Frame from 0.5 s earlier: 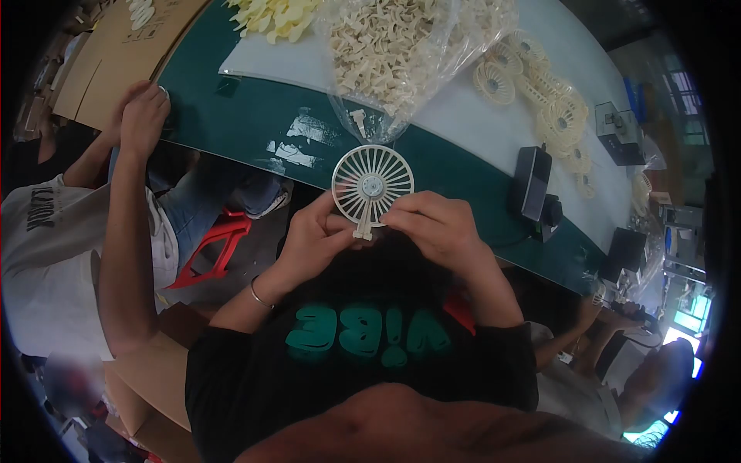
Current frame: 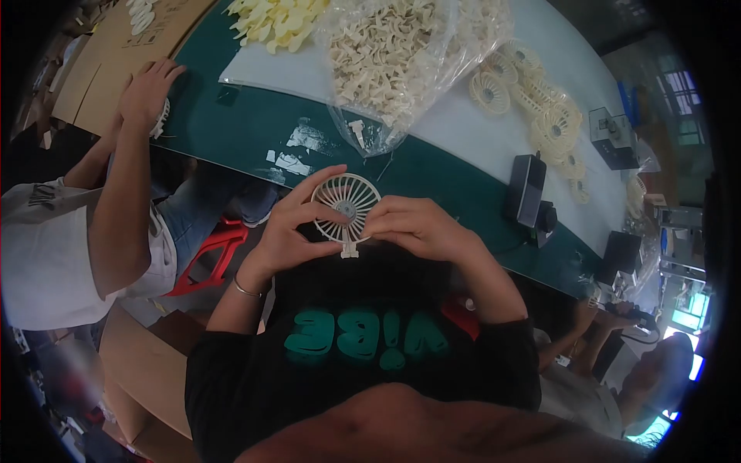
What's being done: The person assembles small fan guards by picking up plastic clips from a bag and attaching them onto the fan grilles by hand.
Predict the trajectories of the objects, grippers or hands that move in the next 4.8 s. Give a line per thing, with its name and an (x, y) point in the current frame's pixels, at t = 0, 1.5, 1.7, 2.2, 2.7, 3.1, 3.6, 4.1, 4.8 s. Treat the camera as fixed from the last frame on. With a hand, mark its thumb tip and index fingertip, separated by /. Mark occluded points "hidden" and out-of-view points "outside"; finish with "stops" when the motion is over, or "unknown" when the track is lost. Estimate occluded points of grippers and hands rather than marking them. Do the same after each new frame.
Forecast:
round cream fan grille: (346, 210) (325, 191) (338, 200) (351, 212) (352, 219) (357, 223) (359, 228) (358, 225) (366, 217)
small cream plastic clip: (357, 131) (368, 175) (363, 244) (367, 255) (365, 256) (370, 261) (368, 266) (365, 265) (357, 249)
left hand: (341, 248)/(350, 217) (332, 223)/(325, 192) (343, 231)/(332, 186) (352, 239)/(352, 207) (357, 250)/(349, 219) (358, 253)/(355, 217) (359, 260)/(353, 213) (355, 266)/(339, 197) (358, 249)/(346, 174)
right hand: (376, 241)/(365, 232) (375, 164)/(373, 154) (371, 241)/(366, 236) (377, 251)/(370, 248) (371, 251)/(368, 246) (372, 257)/(372, 253) (375, 260)/(371, 255) (373, 262)/(367, 255) (366, 256)/(359, 239)

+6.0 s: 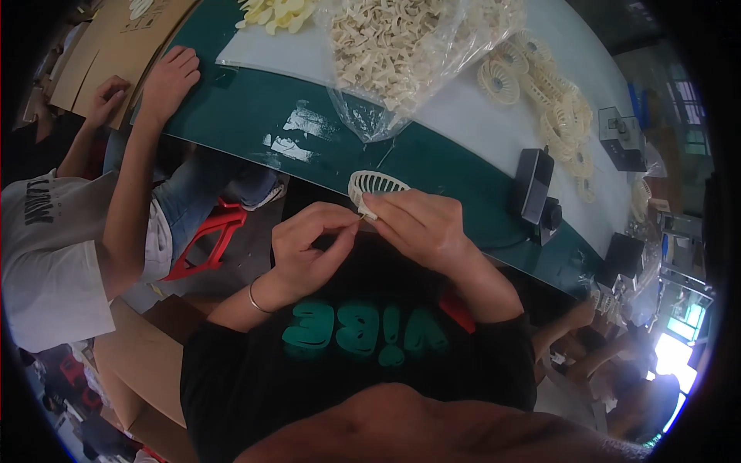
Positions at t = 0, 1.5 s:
round cream fan grille: (380, 192) (405, 174)
left hand: (352, 226)/(353, 217) (387, 192)/(383, 142)
right hand: (375, 218)/(368, 201) (443, 215)/(428, 191)

